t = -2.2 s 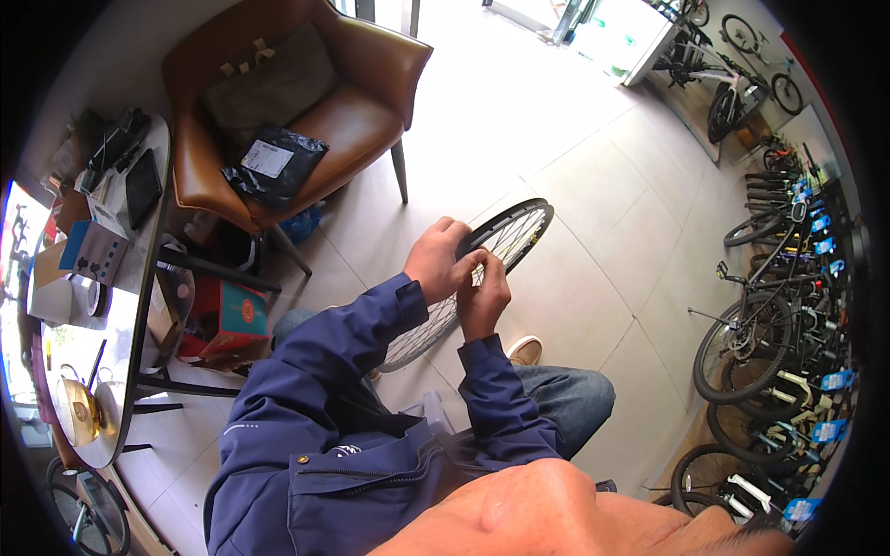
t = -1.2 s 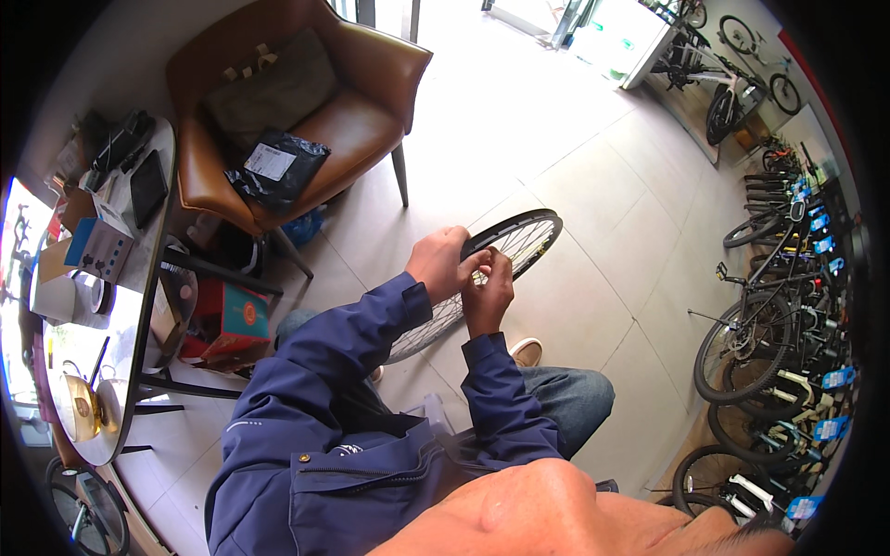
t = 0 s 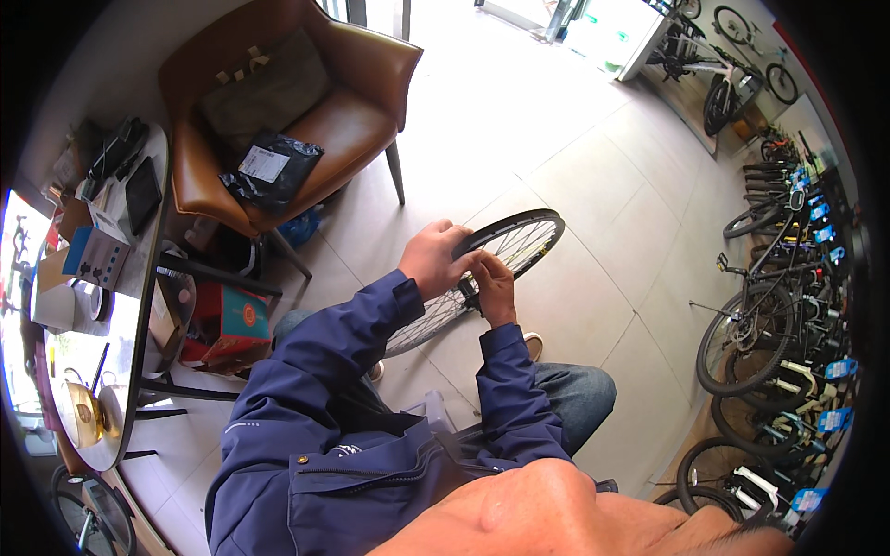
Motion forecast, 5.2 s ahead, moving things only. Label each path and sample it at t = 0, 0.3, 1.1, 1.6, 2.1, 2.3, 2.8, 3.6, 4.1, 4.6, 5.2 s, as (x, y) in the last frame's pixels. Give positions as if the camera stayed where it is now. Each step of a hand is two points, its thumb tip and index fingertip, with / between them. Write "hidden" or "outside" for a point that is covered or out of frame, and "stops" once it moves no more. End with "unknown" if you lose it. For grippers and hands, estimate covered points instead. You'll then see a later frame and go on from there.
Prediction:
right hand: (473, 261)/(464, 255) (477, 256)/(471, 254) (477, 256)/(478, 246) (458, 263)/(479, 251) (463, 261)/(468, 250) (473, 260)/(462, 260) (462, 265)/(486, 247) (473, 262)/(464, 262) (464, 263)/(477, 251) (468, 261)/(468, 250) (467, 266)/(478, 249)

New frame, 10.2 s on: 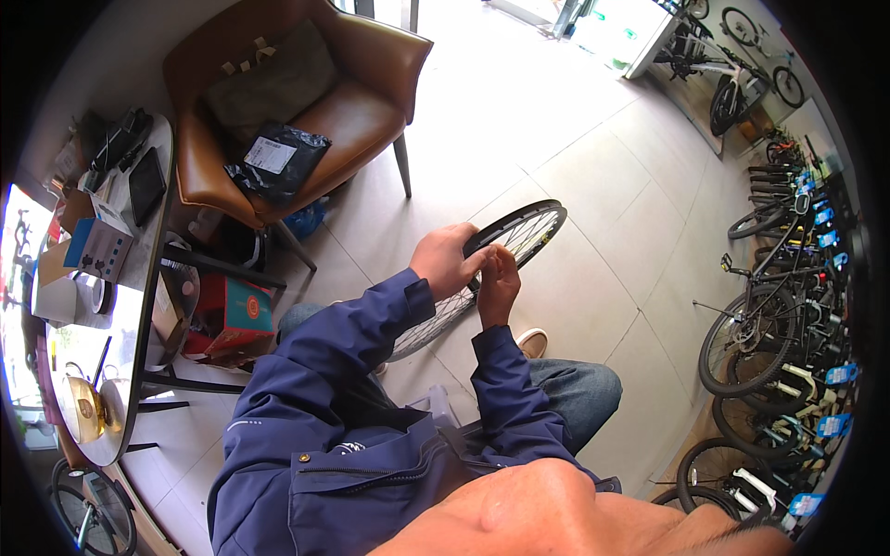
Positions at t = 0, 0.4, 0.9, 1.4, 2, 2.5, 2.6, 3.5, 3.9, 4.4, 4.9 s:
round metal spoke wrench: hidden hidden hidden hidden (485, 244) (493, 261) (486, 266) stops
left hand: (485, 251)/(474, 238) (485, 251)/(471, 239) (484, 251)/(474, 239) (488, 247)/(473, 237) (470, 231)/(465, 239) (457, 218)/(447, 235) (459, 220)/(451, 232) (469, 231)/(463, 230) stops
right hand: (485, 255)/(485, 249) (469, 260)/(477, 252) (484, 257)/(476, 258) (469, 259)/(479, 244) (491, 248)/(479, 239) (476, 245)/(482, 246) (459, 250)/(471, 243) (461, 248)/(466, 241) (457, 250)/(458, 243) (464, 247)/(457, 245) (464, 249)/(464, 242)

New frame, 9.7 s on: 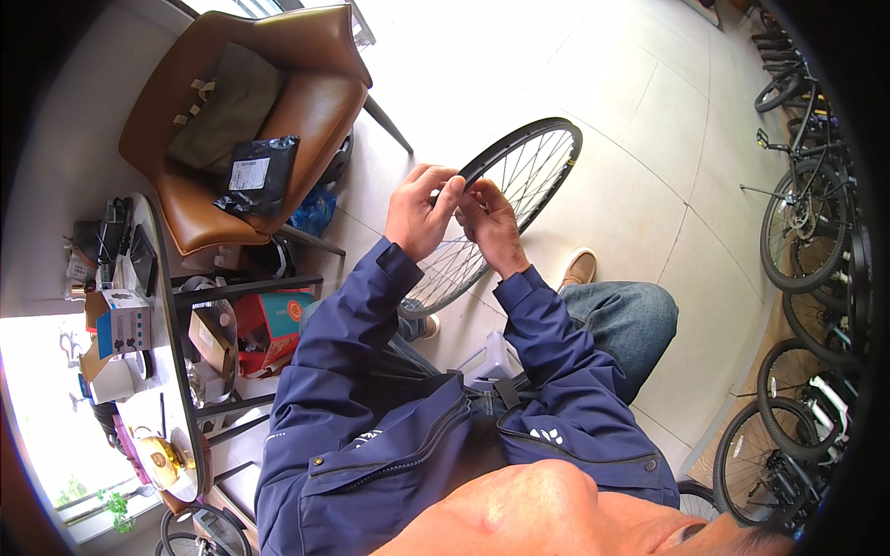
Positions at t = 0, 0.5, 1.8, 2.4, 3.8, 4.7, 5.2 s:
left hand: (463, 181)/(457, 175) (462, 182)/(458, 177) (448, 179)/(440, 172) (443, 175)/(436, 168) (461, 186)/(453, 176) (457, 184)/(446, 172) (450, 176)/(439, 169)

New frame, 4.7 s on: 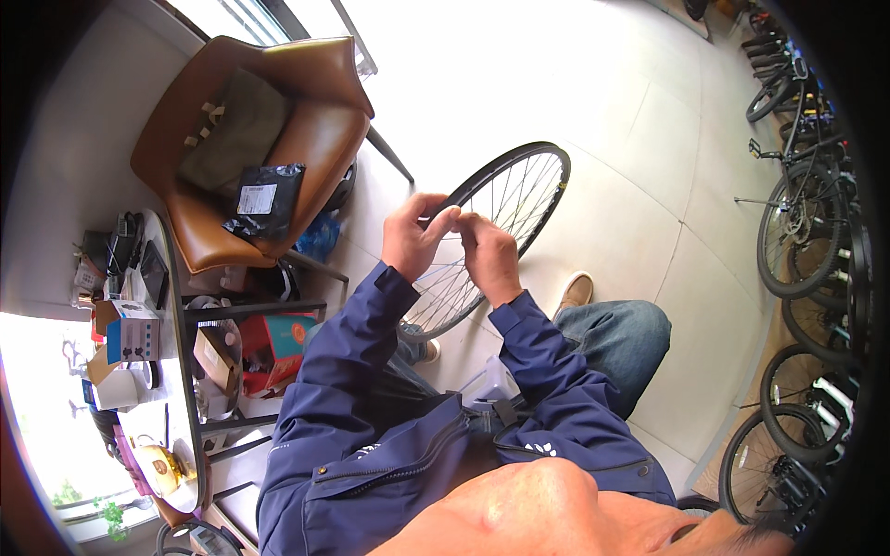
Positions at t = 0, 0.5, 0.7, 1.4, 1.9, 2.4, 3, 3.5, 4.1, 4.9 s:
round metal spoke wrench: hidden hidden hidden (472, 224) (472, 210) (473, 210) (477, 214) (473, 212) (464, 207) (463, 206)
left hand: (454, 212)/(443, 200) (447, 204)/(437, 197) (443, 199)/(435, 194) (428, 200)/(426, 197) stops
right hand: (461, 225)/(459, 220) (472, 221)/(469, 213) (455, 235)/(459, 223) (482, 214)/(478, 212) (493, 205)/(473, 201) (461, 226)/(487, 199) (461, 225)/(490, 200) (460, 223)/(487, 202) (461, 222)/(474, 208) (460, 218)/(476, 198)

